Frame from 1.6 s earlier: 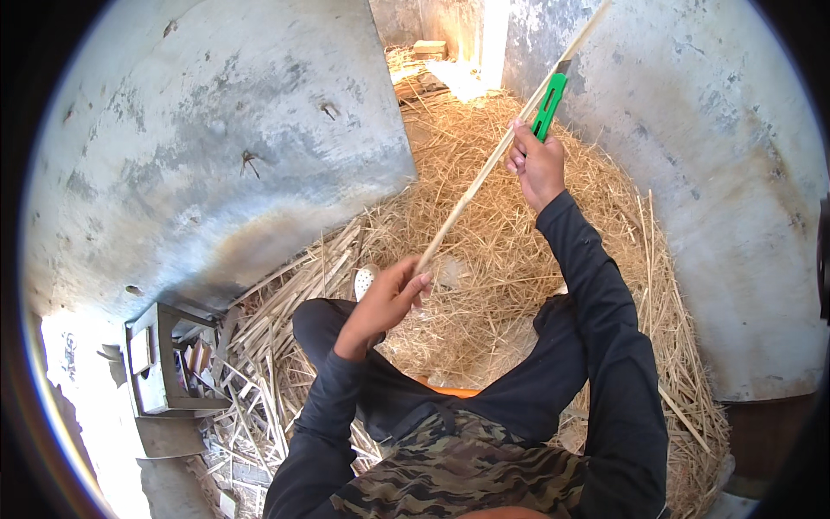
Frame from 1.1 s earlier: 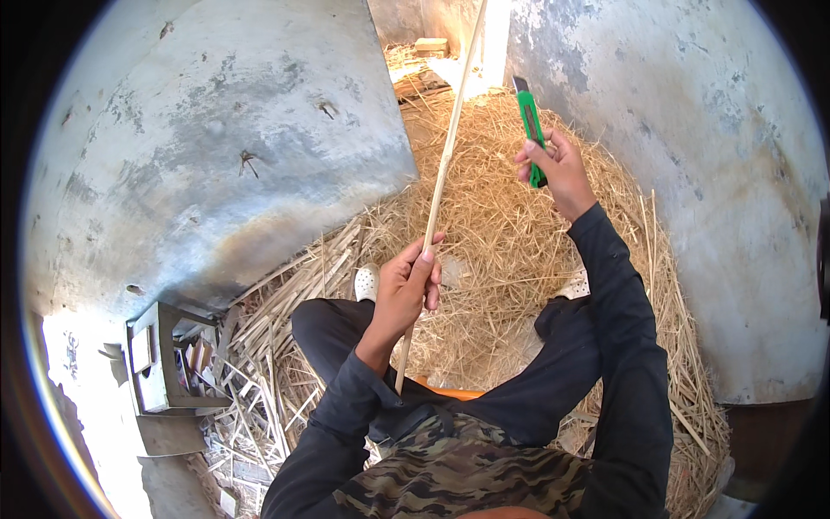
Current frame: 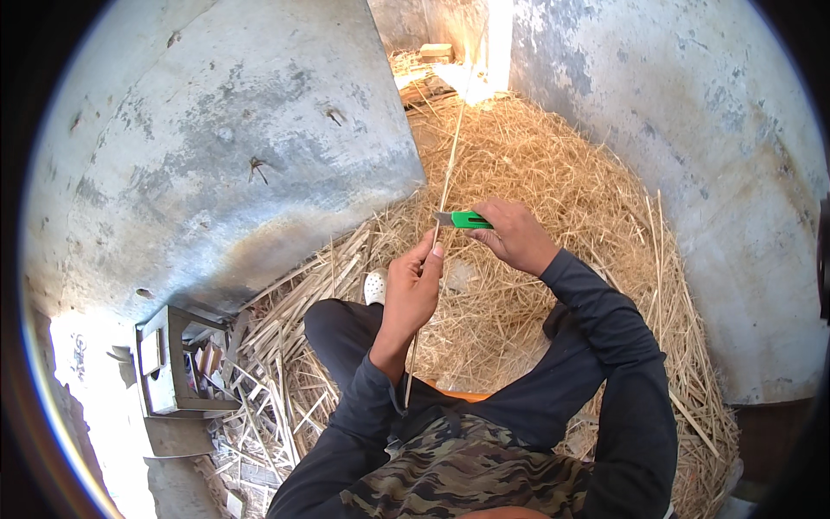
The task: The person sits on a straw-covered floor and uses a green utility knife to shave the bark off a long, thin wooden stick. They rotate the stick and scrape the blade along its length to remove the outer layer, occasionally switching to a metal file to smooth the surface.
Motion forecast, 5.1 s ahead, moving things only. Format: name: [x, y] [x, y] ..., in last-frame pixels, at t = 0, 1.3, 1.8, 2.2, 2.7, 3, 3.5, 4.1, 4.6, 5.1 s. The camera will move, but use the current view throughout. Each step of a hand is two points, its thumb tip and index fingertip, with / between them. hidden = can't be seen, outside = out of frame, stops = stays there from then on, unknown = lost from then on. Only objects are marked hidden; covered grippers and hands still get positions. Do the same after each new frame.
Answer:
long thin wooden stick: [436, 234] [457, 253] [423, 239] [460, 225] [467, 231] [473, 238] [439, 270] [495, 218] [487, 210] [504, 252]
green utility knife: [469, 221] [494, 211] [571, 172] [485, 239] [491, 225] [505, 207] [603, 178] [518, 195] [508, 221] [614, 152]
left hand: [440, 247]/[438, 230] [452, 291]/[451, 276] [412, 303]/[422, 290] [453, 274]/[462, 257] [464, 285]/[469, 266] [466, 291]/[472, 274] [428, 346]/[440, 331] [480, 284]/[490, 268] [467, 289]/[478, 271] [447, 358]/[460, 349]
right hand: [467, 236]/[475, 217] [477, 227]/[515, 214] [551, 165]/[571, 187] [467, 258]/[505, 245] [472, 250]/[516, 234] [485, 227]/[526, 210] [595, 157]/[612, 187] [500, 204]/[535, 210] [486, 241]/[527, 229] [590, 154]/[596, 173]

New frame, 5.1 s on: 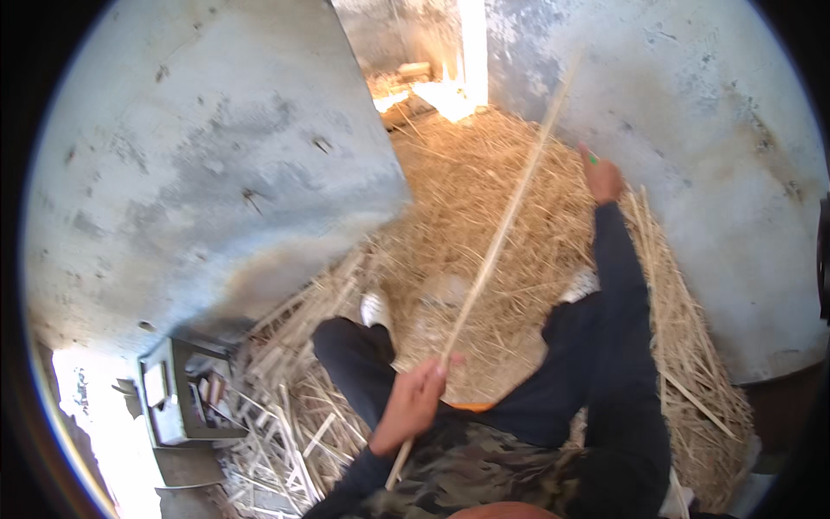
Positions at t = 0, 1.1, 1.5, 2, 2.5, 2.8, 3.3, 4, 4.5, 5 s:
long thin wooden stick: [489, 266] [458, 256] [466, 293] [459, 214] [511, 304] [466, 229] [454, 233] [440, 236] [438, 251] [439, 233]
green utility knife: [591, 158] [489, 216] [492, 216] [496, 214] [594, 162] [534, 182] [477, 241] [505, 203] [471, 224] [500, 201]
left hand: [442, 372]/[454, 363] [452, 301]/[463, 294] [454, 345]/[464, 335] [458, 297]/[464, 275] [469, 386]/[479, 372] [453, 327]/[467, 311] [446, 315]/[463, 309] [433, 328]/[448, 316] [436, 321]/[450, 312] [433, 332]/[434, 305]
right hand: [568, 163]/[576, 180] [473, 238]/[508, 216] [503, 218]/[523, 200] [478, 234]/[518, 222] [551, 169]/[566, 183] [518, 183]/[544, 203] [463, 254]/[505, 241] [484, 212]/[510, 218] [455, 240]/[495, 221] [479, 210]/[511, 217]

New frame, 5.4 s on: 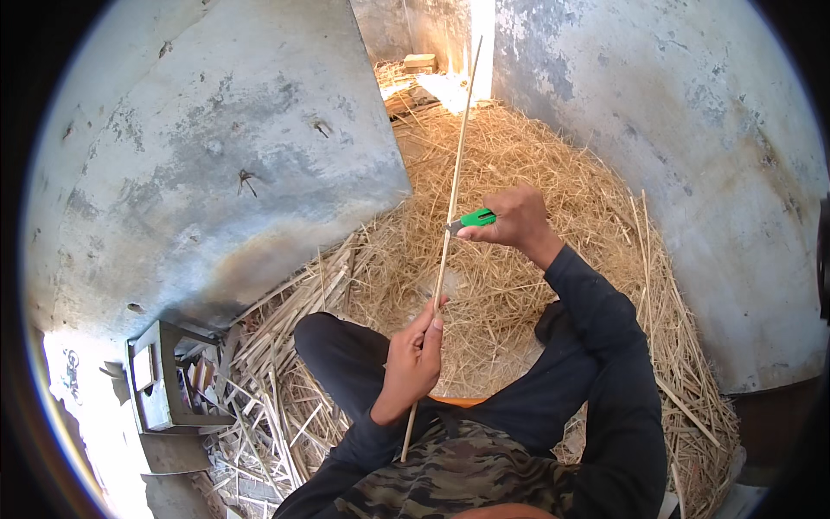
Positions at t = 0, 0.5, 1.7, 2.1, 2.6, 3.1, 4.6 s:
long thin wooden stick: [447, 239] [409, 262] [452, 266] [432, 269] [439, 270] [477, 307] [464, 290]
green utility knife: [477, 218] [519, 162] [493, 197] [464, 246] [478, 210] [557, 151] [519, 166]
left hand: [442, 322]/[443, 297] [410, 323]/[413, 301] [426, 357]/[432, 335] [421, 344]/[422, 317] [423, 358]/[420, 332] [434, 405]/[435, 380] [427, 403]/[429, 372]
right hand: [459, 242]/[502, 222] [500, 165]/[533, 185] [474, 207]/[509, 211] [447, 267]/[489, 249] [456, 235]/[502, 226] [535, 146]/[562, 171] [498, 174]/[534, 181]

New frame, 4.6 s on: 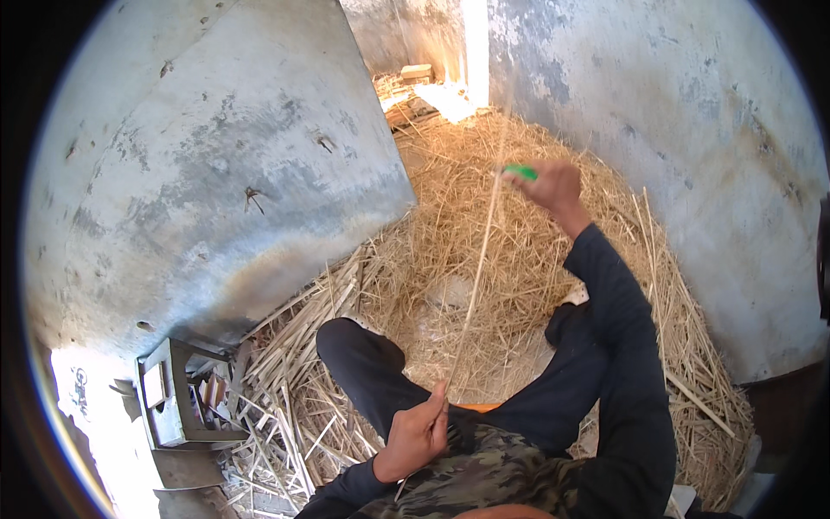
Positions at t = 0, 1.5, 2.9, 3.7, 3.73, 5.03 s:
long thin wooden stick: [473, 296] [452, 267] [501, 328] [462, 249] [465, 247] [443, 274]
green utility knife: [521, 171] [474, 262] [589, 170] [488, 223] [490, 218] [470, 252]
left hand: [443, 409]/[443, 379] [437, 356]/[446, 338] [427, 456]/[440, 444] [446, 329]/[457, 332] [448, 331]/[458, 333] [446, 292]/[455, 285]
right hand: [501, 181]/[536, 186] [460, 284]/[498, 265] [575, 163]/[599, 183] [470, 226]/[488, 236] [470, 221]/[486, 233] [456, 277]/[496, 247]

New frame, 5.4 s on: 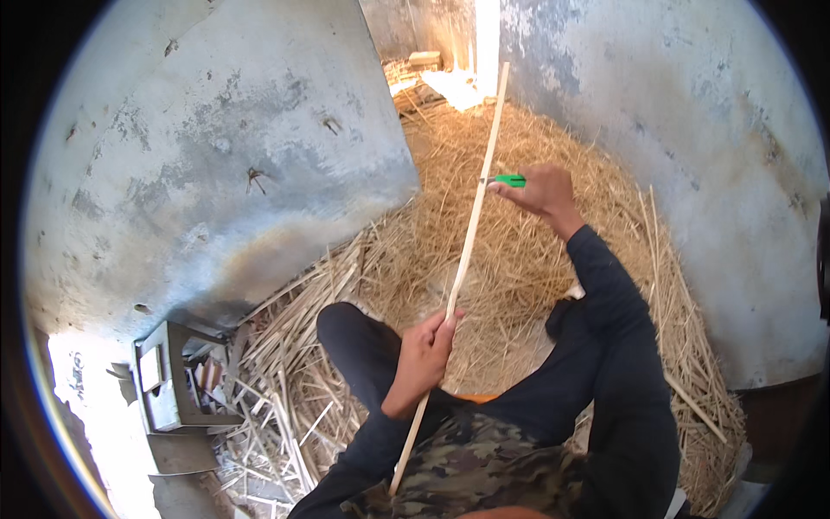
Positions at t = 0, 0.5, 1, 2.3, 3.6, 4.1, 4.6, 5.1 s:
long thin wooden stick: [462, 272] [475, 286] [541, 324] [452, 252] [542, 332] [456, 240] [462, 236] [463, 254]
green utility knife: [511, 180] [535, 155] hidden [477, 244] hidden [533, 184] [485, 237] [492, 219]
left hand: [453, 317]/[461, 310] [456, 353]/[466, 343] [478, 407]/[488, 397] [442, 291]/[460, 280] [478, 414]/[488, 401] [455, 281]/[460, 265] [464, 280]/[465, 256] [459, 317]/[461, 298]
right hand: [489, 183]/[531, 183] [516, 164]/[547, 173] [609, 145]/[618, 169] [460, 262]/[504, 242] [610, 151]/[622, 171] [515, 190]/[539, 202] [467, 257]/[507, 238] [475, 232]/[513, 226]

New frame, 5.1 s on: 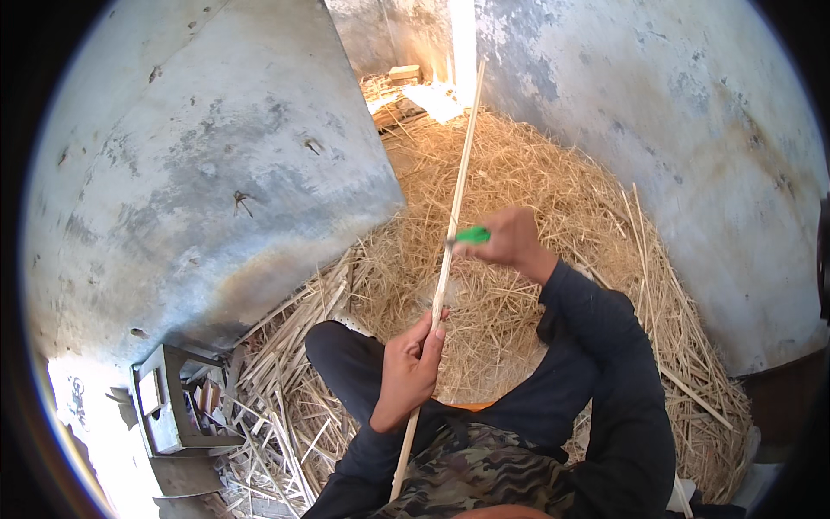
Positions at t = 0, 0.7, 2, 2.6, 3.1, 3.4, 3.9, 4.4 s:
long thin wooden stick: [445, 272] [427, 267] [471, 305] [429, 287] [435, 290] [438, 297] [449, 307] [488, 324]
green utility knife: [473, 236] [475, 242] [549, 156] [452, 284] [466, 258] [479, 218] [504, 164] [571, 147]
left hand: [445, 334]/[446, 316] [423, 318]/[438, 305] [434, 409]/[440, 396] [430, 330]/[437, 316] [432, 346]/[439, 330] [432, 374]/[439, 359] [431, 403]/[437, 389] [444, 443]/[452, 431]
right hand: [457, 251]/[495, 242] [462, 251]/[494, 243] [524, 155]/[546, 178] [438, 310]/[477, 282] [449, 280]/[491, 252] [462, 231]/[503, 220] [485, 171]/[521, 174] [559, 143]/[576, 169]

